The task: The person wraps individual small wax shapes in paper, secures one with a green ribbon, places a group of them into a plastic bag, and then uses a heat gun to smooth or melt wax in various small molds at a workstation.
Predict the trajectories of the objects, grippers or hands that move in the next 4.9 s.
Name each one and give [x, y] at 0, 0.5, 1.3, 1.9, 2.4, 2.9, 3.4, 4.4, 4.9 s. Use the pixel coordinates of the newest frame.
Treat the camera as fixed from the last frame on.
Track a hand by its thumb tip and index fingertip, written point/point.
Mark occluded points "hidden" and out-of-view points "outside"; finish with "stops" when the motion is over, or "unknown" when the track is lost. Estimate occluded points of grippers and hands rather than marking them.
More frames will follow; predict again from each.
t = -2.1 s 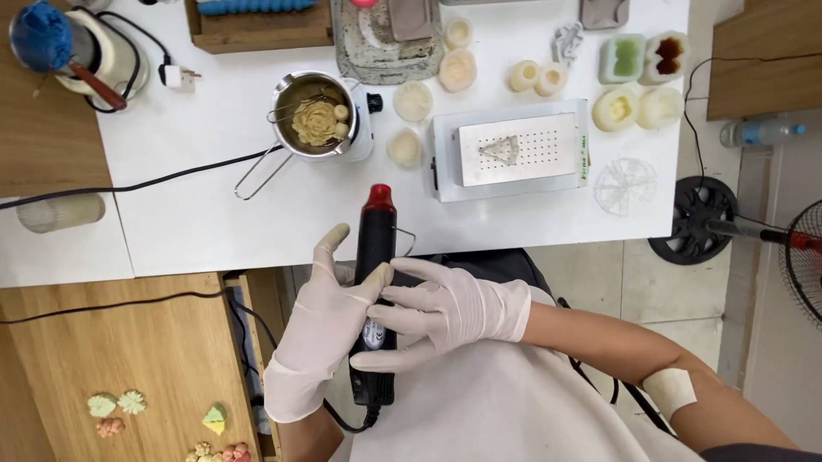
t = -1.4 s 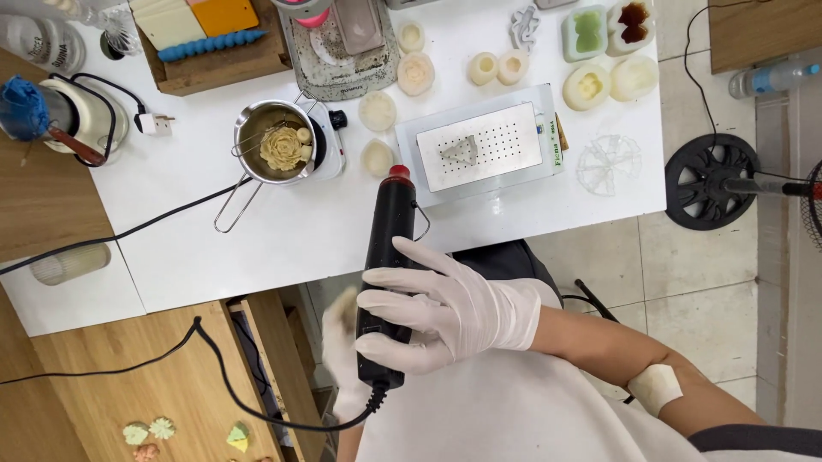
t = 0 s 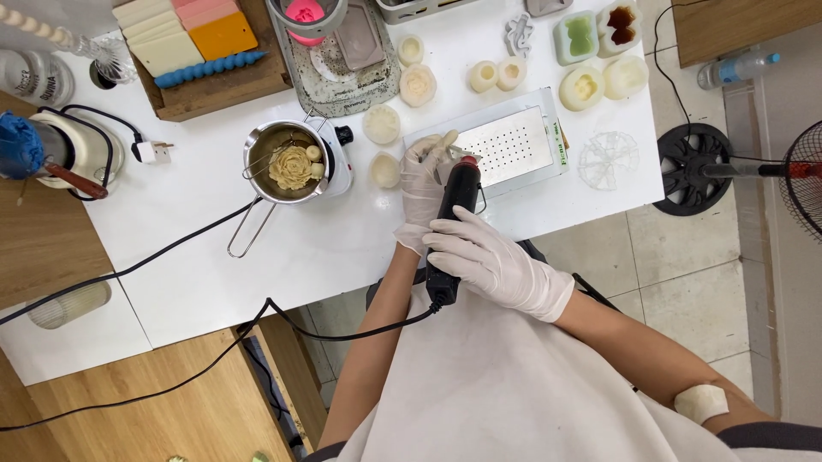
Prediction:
black heat gun with red nozzle: [455, 228] [445, 228] [442, 224] [441, 224] [445, 224] [445, 219] stops
small metal tree-shaped mold: [455, 157] [443, 157] [441, 153] [438, 153] [444, 151] [450, 145] [452, 147] [450, 140] [451, 140]
left hand: [462, 164]/[452, 134] [465, 167]/[446, 132] [454, 162]/[436, 132] [437, 146]/[426, 140] [441, 150]/[427, 136] [443, 147]/[431, 131] [453, 155]/[432, 130] [430, 135]/[422, 126] [435, 136]/[428, 126]
right hand: [456, 267]/[436, 253] [441, 270]/[420, 256] [435, 270]/[414, 257] [434, 271]/[412, 261] [434, 268]/[414, 262] [434, 264]/[406, 252] [430, 255]/[404, 244] [434, 260]/[404, 248] [440, 263]/[411, 250]

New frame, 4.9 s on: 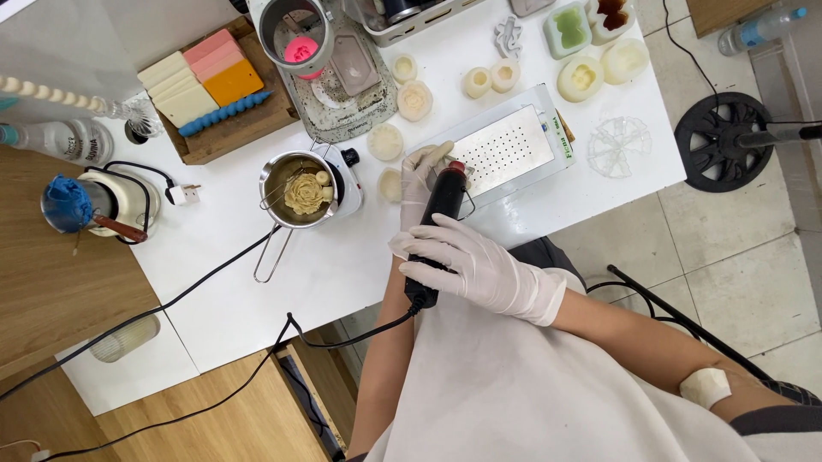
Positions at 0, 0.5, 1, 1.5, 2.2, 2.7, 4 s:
black heat gun with red nozzle: [438, 232] [438, 231] [427, 226] [421, 219] [410, 264] [378, 280] [335, 270]
small metal tree-shaped mold: [451, 162] [453, 161] [455, 154] [453, 146] [406, 184] [377, 208] [340, 210]
left hand: [437, 157]/[432, 149] [464, 170]/[432, 139] [453, 166]/[433, 140] [414, 158]/[445, 136] [437, 201]/[418, 160] [394, 220]/[366, 189] [345, 212]/[326, 212]
right hand: [435, 276]/[406, 262] [434, 273]/[411, 257] [430, 268]/[398, 255] [422, 260]/[392, 248] [420, 300]/[394, 296] [401, 310]/[371, 313] [352, 295]/[335, 291]

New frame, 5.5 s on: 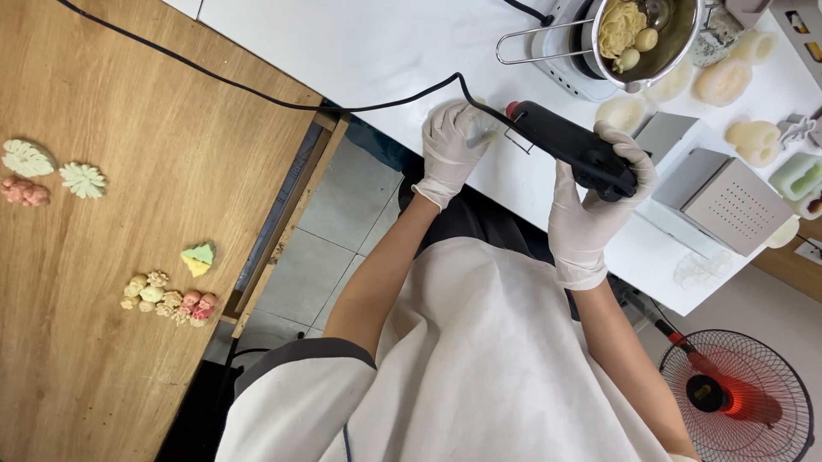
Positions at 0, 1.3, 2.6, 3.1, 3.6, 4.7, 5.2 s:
black heat gun with red nozzle: [570, 145] [575, 142] [579, 130] [578, 128] [570, 133] [523, 164] [493, 176]
small metal tree-shaped mold: [483, 124] [489, 119] [483, 112] [491, 112] [486, 116] [489, 114] [495, 112]
left hand: [491, 134]/[478, 103] [495, 131]/[477, 101] [491, 125]/[473, 97] [500, 128]/[480, 92] [498, 129]/[484, 95] [495, 127]/[483, 97] [480, 118]/[486, 101]
right hand: [554, 161]/[616, 152] [559, 154]/[622, 141] [562, 139]/[626, 124] [561, 138]/[622, 121] [555, 142]/[616, 123] [501, 184]/[536, 167] [478, 203]/[479, 186]

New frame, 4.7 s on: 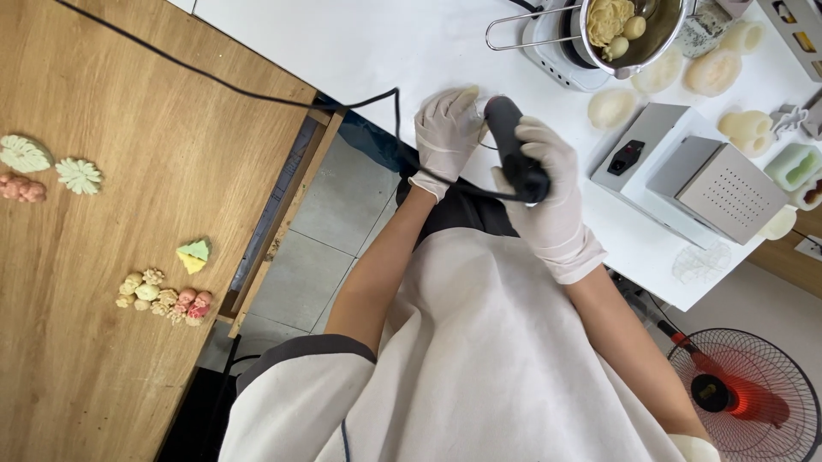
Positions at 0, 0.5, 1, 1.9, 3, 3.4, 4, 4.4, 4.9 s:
black heat gun with red nozzle: [515, 148] [486, 161] [487, 163] [490, 169] [515, 188] [525, 185] [501, 158] [543, 167] [586, 205]
small metal tree-shaped mold: [482, 108] [489, 105] [491, 105] [488, 111] [478, 123] [478, 127] [489, 121] stops
left hand: [488, 118]/[474, 88] [472, 111]/[477, 92] [476, 115]/[476, 95] [478, 126]/[472, 101] [475, 137]/[467, 104] [480, 145]/[469, 108] [491, 173]/[485, 131] [537, 175]/[536, 142] [577, 200]/[586, 162]
right hand: [495, 170]/[528, 148] [472, 191]/[471, 171] [481, 201]/[468, 176] [484, 209]/[473, 182] [488, 224]/[522, 200] [495, 220]/[525, 201] [505, 193]/[505, 176] [532, 224]/[553, 181] [571, 247]/[608, 227]

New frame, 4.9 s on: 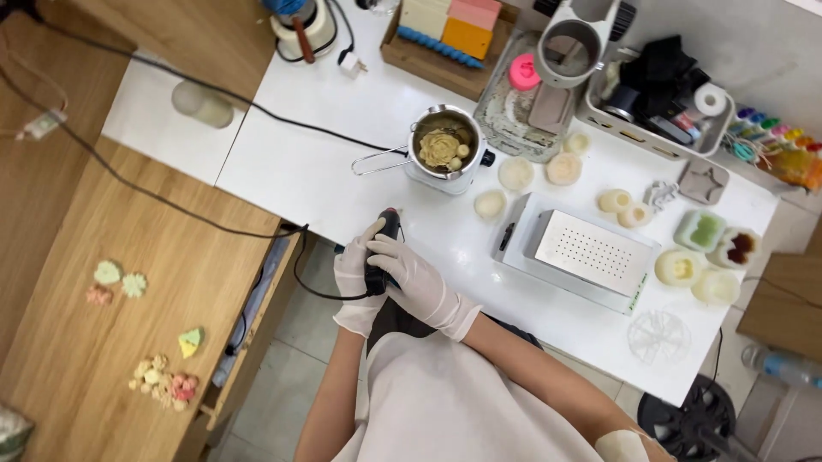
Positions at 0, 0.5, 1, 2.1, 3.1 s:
black heat gun with red nozzle: [381, 250] [369, 275] [328, 291] [245, 240] [260, 193]
left hand: [385, 249]/[381, 220] [350, 265]/[368, 246] [338, 288]/[327, 260] [285, 366]/[268, 344] [318, 371]/[295, 367]
right hand: [385, 286]/[373, 261] [371, 308]/[349, 289] [334, 326]/[301, 313] [253, 263]/[226, 267] [277, 235]/[245, 229]

